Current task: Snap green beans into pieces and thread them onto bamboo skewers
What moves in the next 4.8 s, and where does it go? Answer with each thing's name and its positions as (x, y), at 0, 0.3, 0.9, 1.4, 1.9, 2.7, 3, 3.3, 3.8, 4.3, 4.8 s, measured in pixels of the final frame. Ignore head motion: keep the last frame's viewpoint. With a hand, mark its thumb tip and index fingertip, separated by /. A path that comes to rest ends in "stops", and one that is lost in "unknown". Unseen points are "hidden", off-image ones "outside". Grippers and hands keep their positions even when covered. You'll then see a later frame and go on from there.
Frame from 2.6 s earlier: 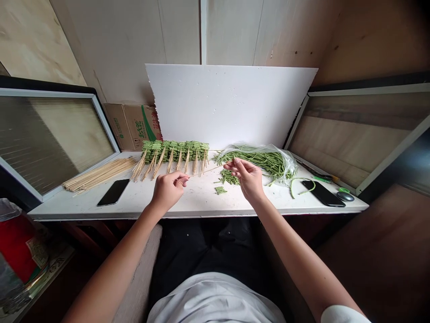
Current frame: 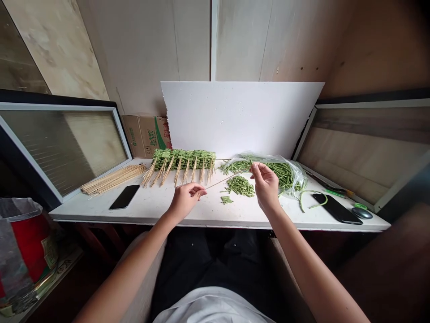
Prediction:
bamboo skewer: (223, 180) (220, 180) (220, 181) (218, 181) (221, 179) (222, 186) (217, 183) (218, 188) (216, 182) (209, 176) (214, 178)
green bean piece: (252, 166) (247, 168) (243, 171) (240, 171) (244, 171) (236, 175) (232, 176) (228, 179) (223, 176) (215, 171) (220, 175)
left hand: (206, 191)/(205, 191) (197, 190)/(201, 192) (200, 191)/(203, 196) (190, 194)/(199, 193) (202, 189)/(204, 191) (210, 196)/(211, 201) (195, 195)/(202, 195) (207, 198)/(207, 207) (208, 191)/(207, 194) (198, 183)/(199, 187) (201, 186)/(202, 188)
right hand: (253, 164)/(250, 167) (248, 167)/(245, 170) (244, 169)/(242, 170) (241, 170)/(239, 172) (243, 169)/(242, 173) (237, 173)/(235, 176) (234, 174)/(231, 178) (229, 178)/(227, 177) (227, 179)/(224, 178) (226, 203)/(225, 202) (229, 193)/(226, 193)

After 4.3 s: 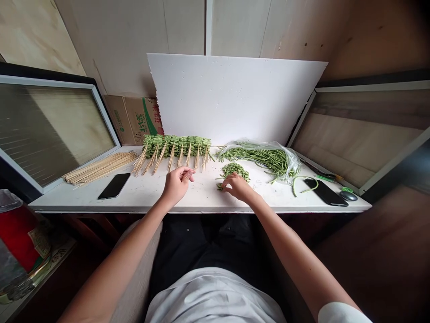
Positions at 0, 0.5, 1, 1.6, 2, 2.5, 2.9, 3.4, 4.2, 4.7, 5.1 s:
bamboo skewer: (205, 162) (210, 165) (215, 165) (215, 166) (215, 166) (213, 167) (212, 168) (215, 166) (213, 169) (215, 166) (216, 170)
green bean piece: (212, 158) (217, 162) (220, 164) (220, 164) (219, 164) (218, 166) (217, 167) (220, 164) (217, 168) (221, 163) (221, 167)
green bean piece: (221, 186) (223, 179) (242, 159) (242, 156) (242, 156) (242, 159) (240, 160) (244, 155) (238, 159) (243, 155) (228, 165)
left hand: (193, 170)/(194, 174) (196, 173)/(197, 175) (194, 173)/(198, 174) (194, 174)/(198, 175) (194, 174)/(197, 175) (187, 175)/(195, 175) (184, 176)/(192, 175) (194, 173)/(196, 174) (190, 174)/(194, 180) (195, 176)/(196, 178) (192, 178)/(196, 184)
right hand: (222, 190)/(221, 189) (225, 180)/(223, 180) (245, 155)/(241, 156) (246, 154)/(241, 156) (245, 154)/(239, 156) (243, 157)/(240, 158) (242, 160)/(239, 161) (246, 155)/(243, 156) (240, 157)/(238, 158) (244, 153)/(241, 155) (230, 164)/(229, 167)

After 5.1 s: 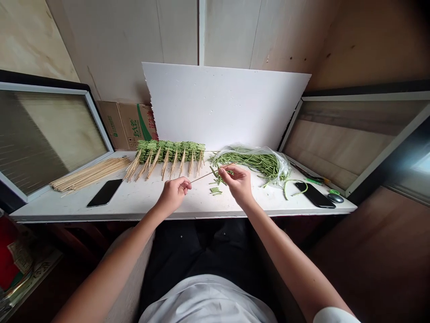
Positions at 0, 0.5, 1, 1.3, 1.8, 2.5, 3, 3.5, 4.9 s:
bamboo skewer: (208, 174) (209, 172) (208, 175) (207, 174) (205, 172) (201, 169) (200, 167) (205, 169) (204, 171)
green bean piece: (213, 171) (213, 169) (212, 172) (212, 171) (210, 170) (207, 167) (205, 164) (210, 166) (211, 169)
green bean piece: (219, 170) (219, 169) (215, 172) (214, 172) (212, 170) (209, 167) (207, 163) (212, 165) (213, 168)
green bean piece: hidden hidden hidden hidden hidden (217, 190) (220, 175) (233, 160) (231, 163)
left hand: (185, 183)/(189, 189) (186, 179)/(190, 185) (183, 183)/(189, 188) (181, 180)/(187, 184) (179, 178)/(186, 182) (182, 179)/(185, 181) (182, 177)/(184, 178) (183, 177)/(186, 179) (182, 178)/(187, 181)
right hand: (221, 169)/(220, 171) (220, 168)/(220, 170) (215, 173)/(216, 175) (214, 172)/(215, 175) (214, 173)/(214, 172) (220, 193)/(216, 191) (220, 176)/(221, 175) (235, 158)/(234, 159) (232, 161)/(231, 162)

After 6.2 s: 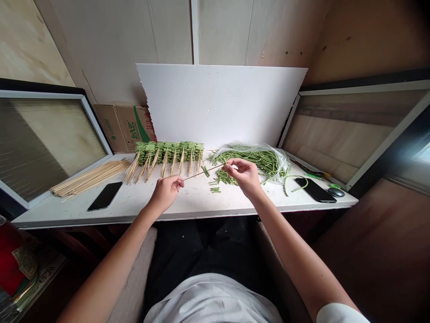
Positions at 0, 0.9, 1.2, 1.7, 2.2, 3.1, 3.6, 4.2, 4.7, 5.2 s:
green bean piece: (227, 164) (225, 164) (224, 165) (227, 163) (223, 165) (223, 165) (223, 165) (220, 167) (215, 171) (212, 170)
left hand: (176, 186)/(182, 188) (178, 179)/(184, 182) (177, 182)/(184, 186) (183, 178)/(185, 181) (180, 183)/(185, 187) stops
right hand: (225, 165)/(226, 166) (222, 165)/(223, 165) (222, 167)/(222, 166) (225, 163)/(226, 164) (221, 166)/(223, 167) (221, 167)/(223, 168) (222, 165)/(221, 165) (221, 165)/(221, 170) (215, 170)/(216, 175) (212, 171)/(211, 173)

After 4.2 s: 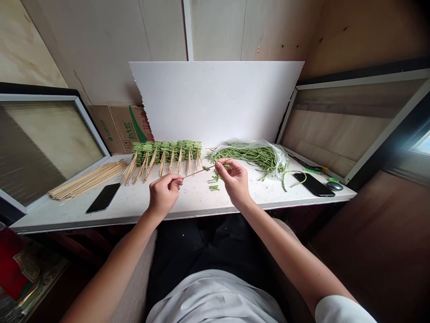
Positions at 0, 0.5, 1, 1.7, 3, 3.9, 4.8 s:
green bean piece: (205, 169) (207, 171) (206, 169) (197, 163) (203, 165) (201, 167) (200, 169)
green bean piece: (207, 168) (209, 170) (207, 168) (199, 163) (205, 164) (203, 166) (202, 168)
green bean piece: (216, 164) (212, 169) (209, 168) (201, 163) (206, 164) (205, 166) (204, 168)
green bean piece: hidden hidden hidden (214, 185) (224, 158) (222, 159) (219, 159)
right hand: (217, 163)/(218, 168) (211, 167)/(213, 173) (208, 169)/(208, 171) (216, 185)/(214, 187) (227, 155)/(222, 158) (223, 158)/(222, 159) (220, 161)/(219, 161)

